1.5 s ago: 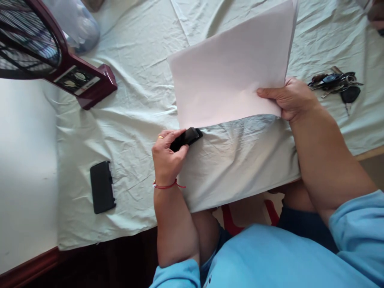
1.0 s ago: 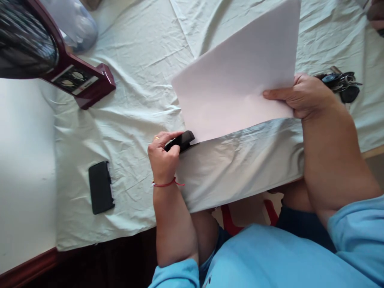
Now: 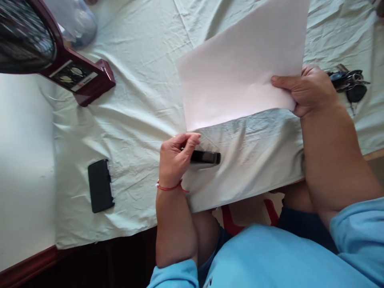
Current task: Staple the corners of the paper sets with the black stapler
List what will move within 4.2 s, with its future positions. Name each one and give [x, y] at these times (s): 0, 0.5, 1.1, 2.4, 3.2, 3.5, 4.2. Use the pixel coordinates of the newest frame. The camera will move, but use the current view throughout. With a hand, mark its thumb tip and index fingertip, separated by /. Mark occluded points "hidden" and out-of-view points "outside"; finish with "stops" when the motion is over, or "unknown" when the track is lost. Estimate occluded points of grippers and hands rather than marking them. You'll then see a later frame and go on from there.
stack of white paper sheets: [243, 70] [226, 79] [228, 85] [223, 88] [204, 62] [218, 88] [212, 96]
left hand: [198, 134]/[200, 139] [188, 125]/[179, 144] [181, 124]/[175, 140] [163, 122]/[165, 140] [163, 130]/[146, 133] [156, 129]/[147, 132] [134, 125]/[146, 122]
right hand: [264, 84]/[269, 72] [252, 82]/[260, 80] [258, 85]/[259, 79] [250, 86]/[257, 85] [262, 79]/[256, 74] [257, 96]/[253, 81] [251, 103]/[252, 80]

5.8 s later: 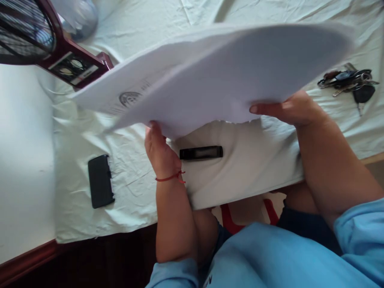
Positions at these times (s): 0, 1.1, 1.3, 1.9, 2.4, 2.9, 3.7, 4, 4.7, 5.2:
black stapler: [201, 153] [201, 153] [201, 153] [201, 153] [201, 150] [185, 146] [184, 145] [196, 152] stops
stack of white paper sheets: [213, 78] [219, 83] [218, 79] [234, 77] [241, 67] [237, 78] [238, 86] [241, 77] [223, 69] [231, 71]
left hand: [149, 117]/[162, 122] [163, 112]/[170, 127] [160, 113]/[167, 129] [180, 123]/[168, 126] [211, 151]/[209, 145] [185, 151]/[191, 141] [191, 134]/[186, 139] [202, 138]/[197, 147] [185, 125]/[178, 140] [174, 124]/[171, 145]
right hand: [247, 113]/[249, 91] [254, 95]/[255, 87] [256, 100]/[254, 86] [259, 98]/[262, 89] [264, 92]/[267, 84] [261, 97]/[265, 92] [261, 100]/[265, 95] [263, 94]/[265, 84] [255, 83]/[263, 77] [261, 82]/[264, 77]

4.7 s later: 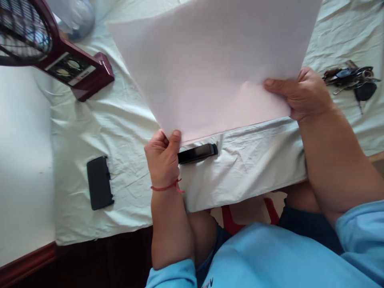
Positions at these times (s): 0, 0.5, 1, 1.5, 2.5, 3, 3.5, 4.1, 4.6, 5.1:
stack of white paper sheets: [222, 68] [230, 70] [229, 68] [222, 77] [223, 79] [210, 60] [214, 77] [211, 71] [218, 76] [206, 63]
left hand: [184, 125]/[177, 141] [172, 125]/[170, 146] [164, 122]/[172, 137] [163, 122]/[168, 133] [154, 120]/[163, 129] [162, 124]/[153, 131] [164, 130]/[148, 132] [171, 129]/[160, 130] [167, 123]/[162, 136] [171, 126]/[164, 122]
right hand: [254, 81]/[262, 76] [260, 81]/[263, 75] [263, 82]/[264, 73] [262, 87]/[260, 78] [259, 91]/[258, 81] [263, 82]/[259, 73] [255, 101]/[261, 80] [249, 106]/[251, 89] [249, 96]/[253, 88] [248, 97]/[255, 73]

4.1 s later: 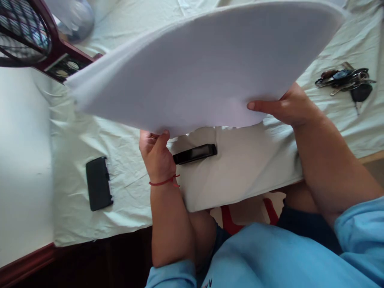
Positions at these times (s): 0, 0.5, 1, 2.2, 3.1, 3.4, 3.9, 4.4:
stack of white paper sheets: [210, 72] [216, 77] [205, 64] [230, 83] [254, 83] [261, 82] [257, 91] [255, 91]
left hand: [170, 130]/[159, 131] [166, 123]/[161, 137] [170, 126]/[163, 123] [182, 132]/[177, 130] [184, 134]/[182, 134] [176, 130]/[177, 134] [193, 132]/[193, 136] [188, 140]/[198, 131]
right hand: [247, 107]/[250, 90] [248, 97]/[252, 89] [247, 97]/[254, 74] [255, 98]/[260, 92] [277, 99]/[282, 93] [285, 98]/[292, 91] [284, 100]/[289, 95] [281, 100]/[284, 97]

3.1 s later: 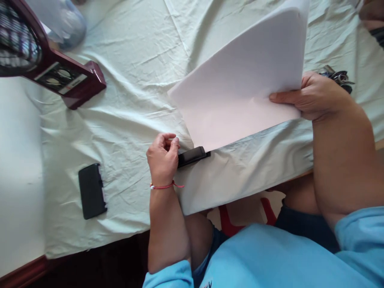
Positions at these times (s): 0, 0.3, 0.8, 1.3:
stack of white paper sheets: [243, 86] [249, 86] [246, 95] [245, 95]
left hand: [178, 138]/[176, 138] [169, 134]/[170, 138] [186, 136]/[186, 140] [182, 144]/[192, 134]
right hand: [265, 101]/[270, 95] [273, 100]/[279, 94] [272, 102]/[276, 97] [269, 102]/[272, 99]

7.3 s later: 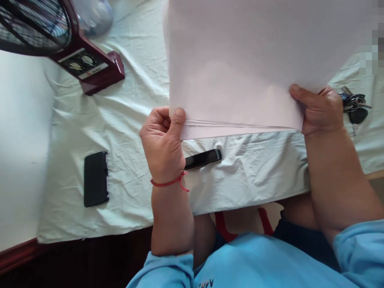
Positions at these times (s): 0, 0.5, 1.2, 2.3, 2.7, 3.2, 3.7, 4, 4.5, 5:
stack of white paper sheets: [252, 58] [257, 55] [256, 58] [233, 77] [235, 85] [245, 91] [262, 68] [251, 56] [247, 69] [242, 77]
left hand: [185, 97]/[174, 122] [189, 101]/[175, 120] [138, 89]/[169, 113] [180, 112]/[171, 115] [175, 113]/[164, 119] [181, 124]/[170, 123] [193, 105]/[189, 112] [188, 98]/[186, 122] [205, 111]/[203, 114] [206, 116]/[202, 118]
right hand: [286, 93]/[300, 84] [286, 93]/[300, 85] [287, 96]/[297, 87] [281, 109]/[292, 82] [273, 107]/[282, 87] [262, 115]/[275, 95] [289, 98]/[301, 77] [286, 94]/[295, 80] [281, 99]/[289, 88] [276, 100]/[283, 88]

